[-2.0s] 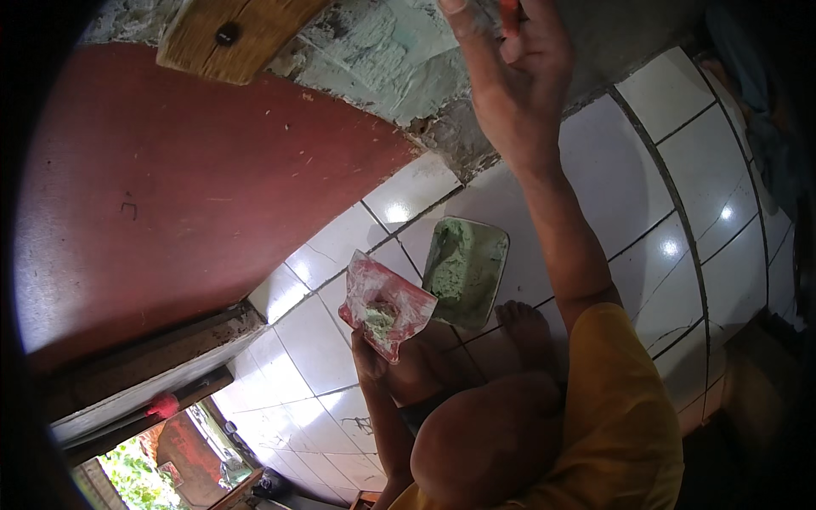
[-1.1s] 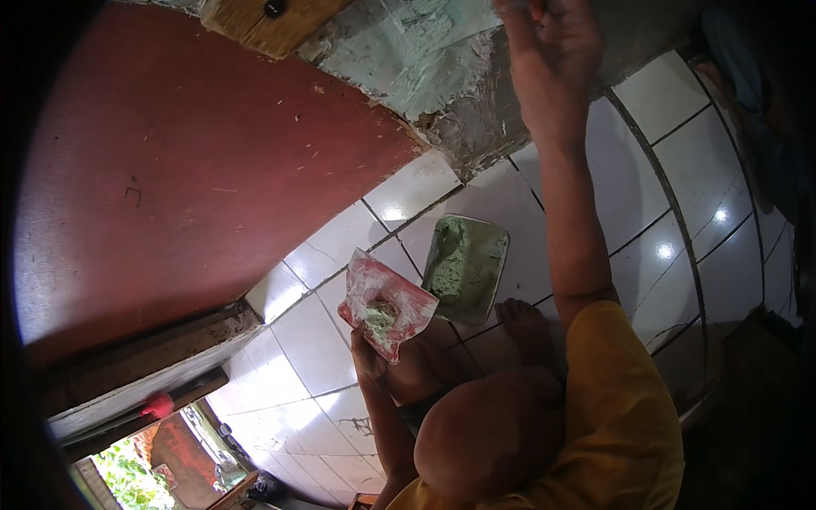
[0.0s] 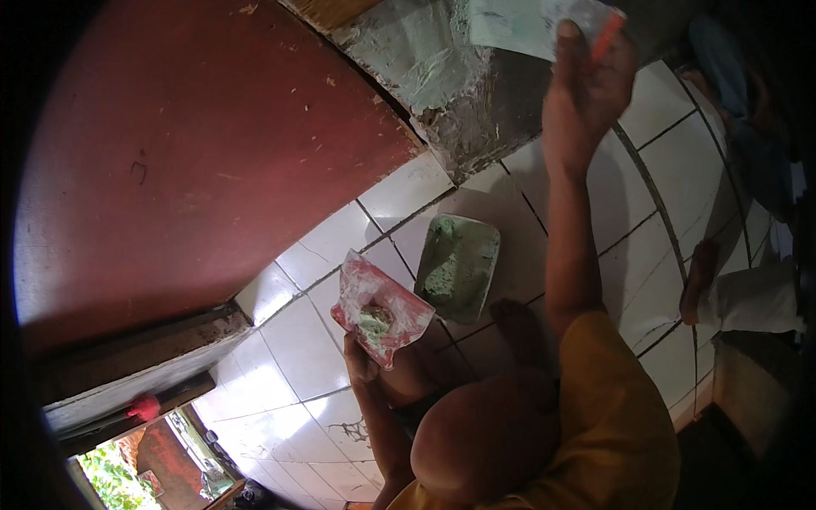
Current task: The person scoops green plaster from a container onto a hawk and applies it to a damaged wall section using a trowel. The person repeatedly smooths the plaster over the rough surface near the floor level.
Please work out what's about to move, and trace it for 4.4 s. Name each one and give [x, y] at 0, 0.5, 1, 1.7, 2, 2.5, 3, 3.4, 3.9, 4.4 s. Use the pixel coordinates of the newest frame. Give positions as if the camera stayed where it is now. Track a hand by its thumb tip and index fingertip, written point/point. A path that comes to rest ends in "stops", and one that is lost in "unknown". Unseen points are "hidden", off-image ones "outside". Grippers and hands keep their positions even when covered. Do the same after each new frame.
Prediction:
red plaster-smeared hawk board: [380, 309] [385, 308] [384, 307] [383, 309] [384, 306] [390, 305] [396, 305] [398, 306] [378, 319] [327, 329]
metal scraper trowel with orange grip: [542, 25] [533, 30] [479, 37] [473, 46] [477, 51] [478, 67] [500, 138] [393, 268] [390, 283] [422, 279]
right hand: [549, 31]/[589, 21] [549, 50]/[537, 26] [469, 62]/[483, 19] [496, 48]/[484, 29] [501, 74]/[471, 63] [497, 94]/[476, 83] [526, 155]/[511, 144] [427, 274]/[423, 269] [417, 296]/[421, 289] [447, 290]/[446, 282]

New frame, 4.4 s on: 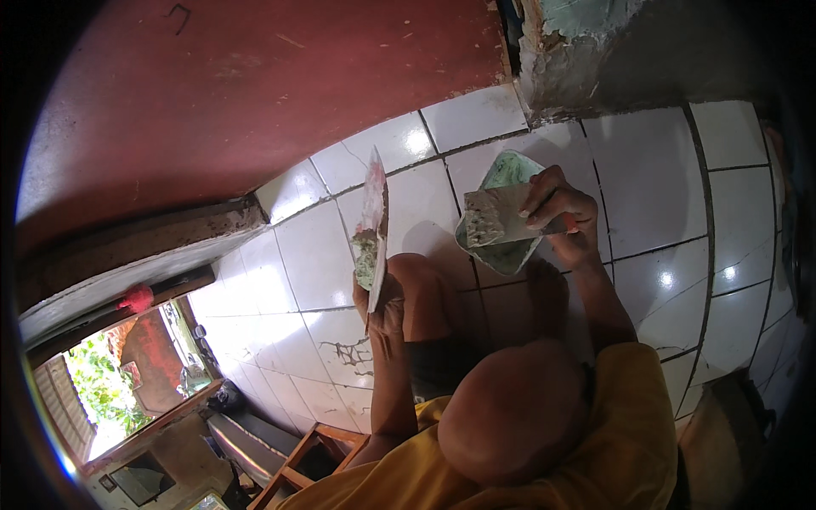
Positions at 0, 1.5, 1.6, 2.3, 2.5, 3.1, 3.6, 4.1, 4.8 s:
red plaster-smeared hawk board: [374, 240] [433, 280] [432, 280] [421, 242] [433, 232] [462, 225] [454, 212] [464, 208] [473, 208]
metal scraper trowel with orange grip: [513, 214] [475, 181] [477, 183] [578, 157] [605, 152] [673, 140] [676, 46] [654, 21] [653, 25]
left hand: [357, 271]/[377, 249] [386, 260]/[406, 237] [385, 261]/[406, 239] [378, 240]/[399, 210] [385, 242]/[408, 212] [414, 229]/[416, 195] [402, 218]/[416, 200] [406, 209]/[417, 196] [420, 207]/[424, 191]
right hand: [538, 236]/[536, 227] [475, 163]/[470, 150] [479, 165]/[474, 152] [768, 294]/[768, 288] [764, 307]/[762, 301] [693, 155]/[686, 132] [695, 62]/[690, 48] [692, 28]/[694, 28] [690, 32]/[695, 32]

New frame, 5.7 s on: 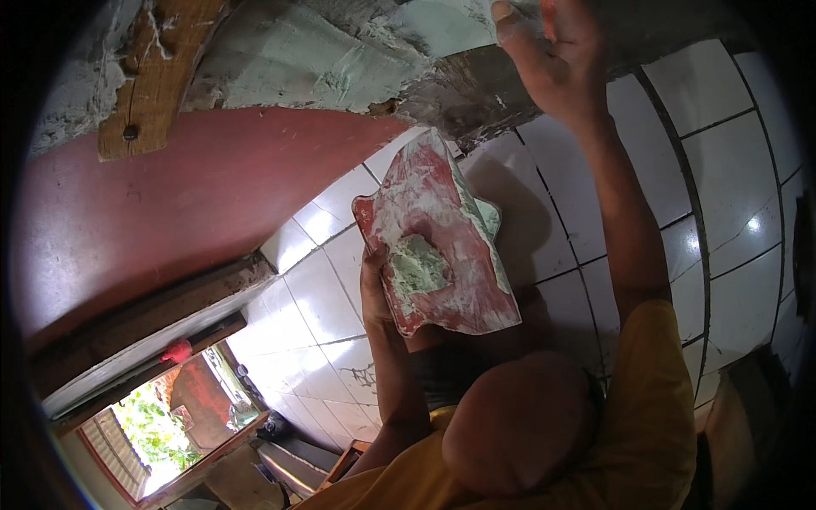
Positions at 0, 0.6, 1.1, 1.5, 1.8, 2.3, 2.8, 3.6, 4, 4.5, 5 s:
red plaster-smeared hawk board: [433, 242] [438, 238] [430, 239] [394, 261] [386, 267] [380, 267] [372, 248] [384, 252] [382, 251] [381, 252] [374, 254]
metal scraper trowel with orange grip: [469, 23] [464, 21] [523, 58] [414, 243] [428, 256] [458, 256] [483, 89] [335, 100] [321, 101] [323, 102] [312, 206]
left hand: [377, 248]/[392, 226] [381, 243]/[396, 219] [371, 247]/[384, 225] [347, 277]/[369, 247] [343, 290]/[362, 257] [335, 286]/[349, 258] [350, 278]/[358, 254] [356, 278]/[369, 259] [359, 274]/[377, 259] stops
right hand: [498, 16]/outside [493, 20]/outside [548, 57]/[552, 40] [459, 260]/[438, 264] [466, 277]/[448, 281] [491, 275]/[482, 263] [484, 137]/[488, 111] [326, 110]/[334, 67] [315, 119]/[313, 72] [303, 136]/[301, 100] [339, 229]/[334, 217]

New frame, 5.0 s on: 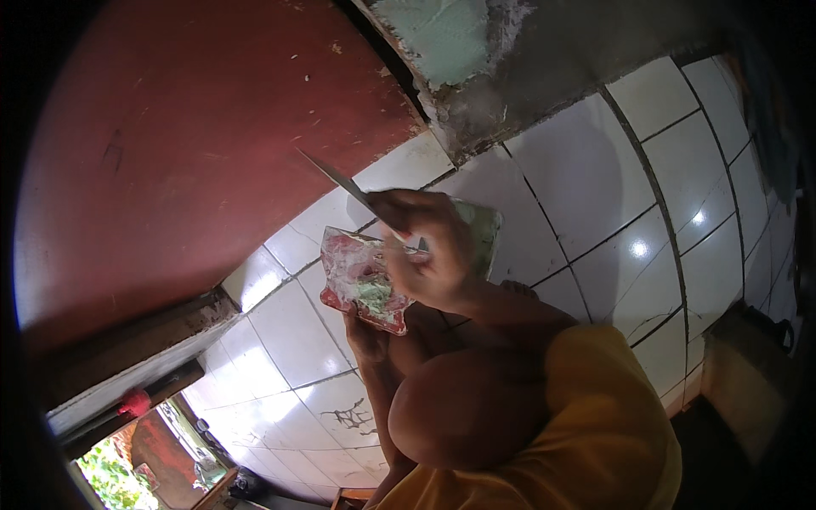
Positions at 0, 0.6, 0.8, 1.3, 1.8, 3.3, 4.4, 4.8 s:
red plaster-smeared hawk board: [365, 278] [379, 275] [378, 277] [378, 275] [378, 276] [386, 283] [408, 293] [349, 305]
metal scraper trowel with orange grip: [357, 194] [484, 53] [494, 40] [517, 7] outside outside [431, 224] [466, 214]
left hand: [352, 303]/[361, 279] [353, 300]/[362, 276] [352, 301]/[360, 277] [353, 300]/[359, 276] [353, 301]/[358, 278] [355, 301]/[372, 280] [359, 296]/[367, 270] [312, 321]/[318, 290]
right hand: [385, 224]/[392, 204] [526, 52]/[527, 27] [532, 38]/[540, 22] outside outside [547, 3]/outside [437, 200]/[419, 192] [477, 194]/[457, 185]

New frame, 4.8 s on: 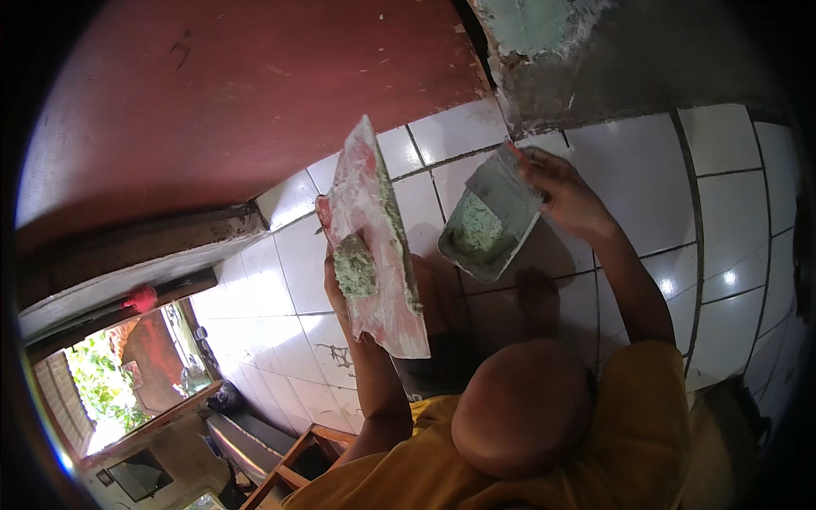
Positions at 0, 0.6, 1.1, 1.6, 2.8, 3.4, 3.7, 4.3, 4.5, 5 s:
red plaster-smeared hawk board: [371, 245] [390, 256] [397, 256] [383, 239] [407, 249] [390, 227] [413, 196] [416, 189] [399, 192] [397, 193]
metal scraper trowel with orange grip: [505, 186] [485, 155] [417, 185] [488, 208] [465, 249] [575, 145] [604, 133] [580, 159] [556, 137] [522, 117]
left hand: [331, 250]/[345, 223] [345, 263]/[364, 242] [360, 269]/[376, 244] [334, 244]/[346, 218] [376, 221]/[391, 207] [364, 246]/[381, 228] [387, 221]/[399, 204] [379, 204]/[397, 182] [367, 211]/[384, 190] [367, 212]/[380, 195]
right hand: [520, 169]/[504, 156] [512, 140]/[501, 129] [459, 204]/[439, 191] [516, 217]/[513, 190] [471, 229]/[444, 201] [608, 159]/[603, 123] [638, 158]/[623, 139] [592, 181]/[596, 175] [544, 161]/[548, 152] [508, 142]/[533, 119]

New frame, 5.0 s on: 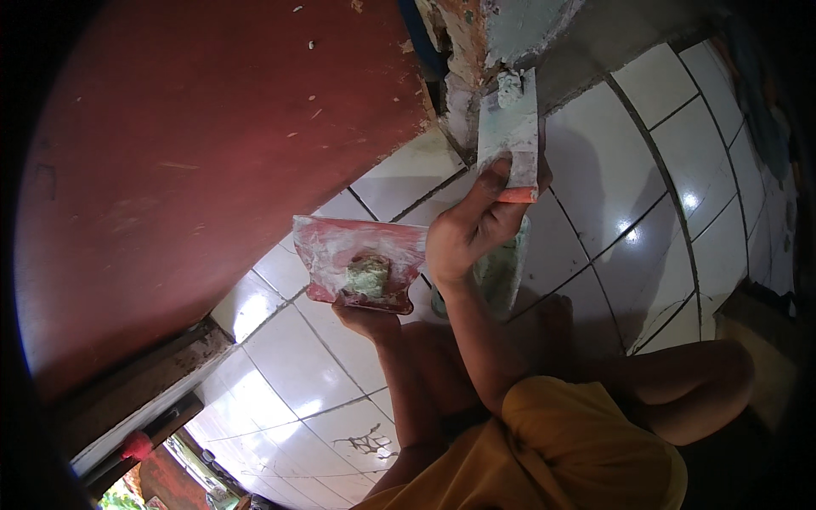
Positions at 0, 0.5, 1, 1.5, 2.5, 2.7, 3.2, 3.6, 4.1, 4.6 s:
metal scraper trowel with orange grip: [509, 135] [499, 115] [472, 99] [479, 95] [466, 101] [451, 114] [540, 166] [494, 112] [448, 99] [494, 166]
right hand: [500, 170]/[521, 134] [471, 143]/[524, 104] [421, 103]/[511, 78] [435, 117]/[501, 76] [423, 121]/[487, 82] [414, 134]/[476, 92] [507, 187]/[530, 151] [461, 133]/[513, 94] [401, 123]/[463, 75] [471, 199]/[489, 153]

